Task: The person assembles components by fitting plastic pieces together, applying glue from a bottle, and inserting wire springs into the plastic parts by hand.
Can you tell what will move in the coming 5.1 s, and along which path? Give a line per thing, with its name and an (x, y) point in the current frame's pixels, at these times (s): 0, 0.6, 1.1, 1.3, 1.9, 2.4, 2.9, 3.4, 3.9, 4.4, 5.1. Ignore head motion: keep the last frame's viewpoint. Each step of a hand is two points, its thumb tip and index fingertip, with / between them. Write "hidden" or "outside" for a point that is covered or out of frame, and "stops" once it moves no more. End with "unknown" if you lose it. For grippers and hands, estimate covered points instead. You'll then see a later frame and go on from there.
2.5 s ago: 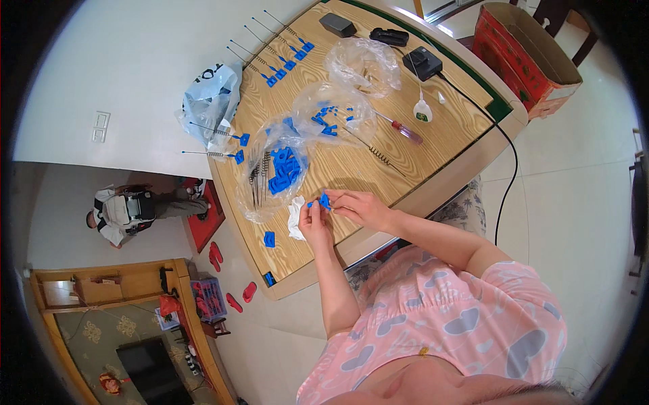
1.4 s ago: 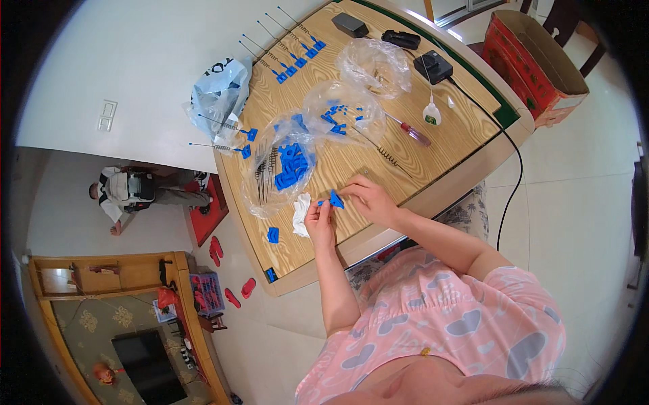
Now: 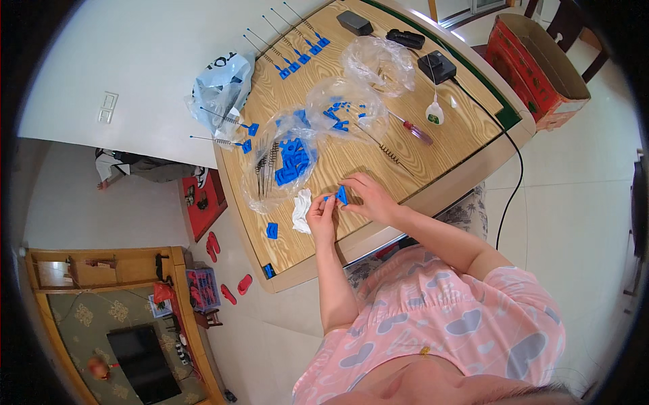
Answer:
blue square plastic base with stem: (341, 195) (342, 196) (343, 195) (342, 195) (341, 194) (336, 195) (340, 191) (342, 190) (328, 193) (323, 196) (321, 198)
left hand: (331, 197)/(331, 193) (331, 198)/(332, 195) (331, 198)/(332, 196) (331, 197)/(332, 196) (334, 197)/(333, 194) (330, 198)/(329, 195) (332, 196)/(331, 195) (338, 195)/(335, 193) stops
right hand: (347, 208)/(342, 182) (346, 209)/(343, 185) (346, 209)/(342, 185) (347, 209)/(342, 185) (348, 206)/(344, 183) (350, 201)/(346, 179) (353, 198)/(351, 194) (352, 199)/(351, 194) (350, 193)/(349, 189) (355, 193)/(353, 187) (354, 191)/(355, 187)

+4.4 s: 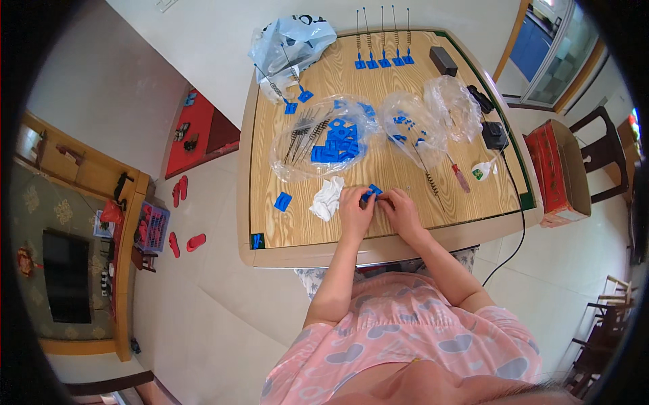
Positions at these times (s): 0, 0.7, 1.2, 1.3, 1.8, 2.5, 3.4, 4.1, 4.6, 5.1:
wire spring on blue plastic base: (278, 92) (278, 92) (278, 92) (278, 92) (278, 92) (278, 92) (271, 95) (303, 111) (312, 117) (356, 96)
left hand: (372, 196)/(369, 191) (372, 196)/(368, 192) (371, 195)/(366, 192) (372, 195)/(367, 191) (372, 195)/(367, 187) (371, 197)/(370, 189) (268, 78)/(263, 76) (281, 75)/(293, 77) (292, 75)/(305, 72) (362, 169)/(348, 146)
right hand: (383, 203)/(383, 197) (383, 200)/(385, 197) (381, 203)/(383, 199) (381, 202)/(384, 198) (384, 202)/(386, 197) (387, 195)/(388, 193) (406, 209)/(407, 197) (334, 120)/(326, 117) (325, 139)/(325, 133) (357, 114)/(346, 113)

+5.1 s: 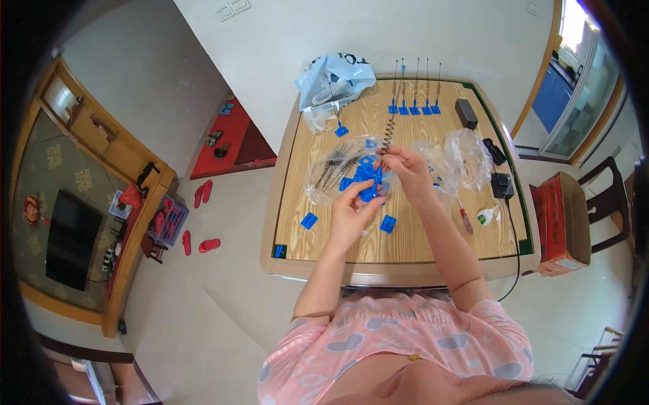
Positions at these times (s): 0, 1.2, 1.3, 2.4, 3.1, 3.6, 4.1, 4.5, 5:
wire spring on blue plastic base: (386, 142) (379, 148) (379, 148) (365, 157) (407, 175) (401, 179) stops
left hand: (383, 202)/(375, 182) (377, 198)/(367, 185) (378, 199)/(367, 185) (369, 197)/(375, 192) (374, 196)/(369, 185) (368, 201)/(369, 192) (370, 203)/(369, 196) stops
right hand: (385, 158)/(377, 155) (376, 179)/(376, 178) (377, 179)/(376, 178) (374, 186)/(372, 184) (388, 189)/(385, 185) (383, 191)/(382, 189) stops

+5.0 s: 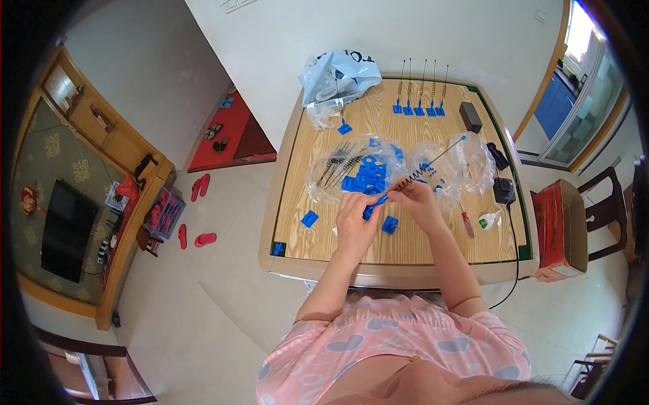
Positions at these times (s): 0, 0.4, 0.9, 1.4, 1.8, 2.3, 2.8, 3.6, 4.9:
wire spring on blue plastic base: (408, 181) (398, 175) (366, 161) (368, 161) (364, 166) (369, 170) (303, 149) (325, 119) (336, 121)
left hand: (379, 206)/(376, 201) (381, 206)/(379, 199) (375, 204)/(374, 197) (369, 199)/(373, 193) (371, 201)/(369, 198) (370, 200)/(363, 200) (314, 171)/(311, 170) (331, 133)/(327, 133) (387, 236)/(381, 217)
right hand: (390, 195)/(389, 192) (386, 190)/(384, 189) (367, 182)/(367, 189) (367, 181)/(364, 186) (368, 185)/(365, 187) (369, 188)/(368, 188) (439, 223)/(438, 218) (450, 235)/(453, 228) (401, 233)/(402, 225)

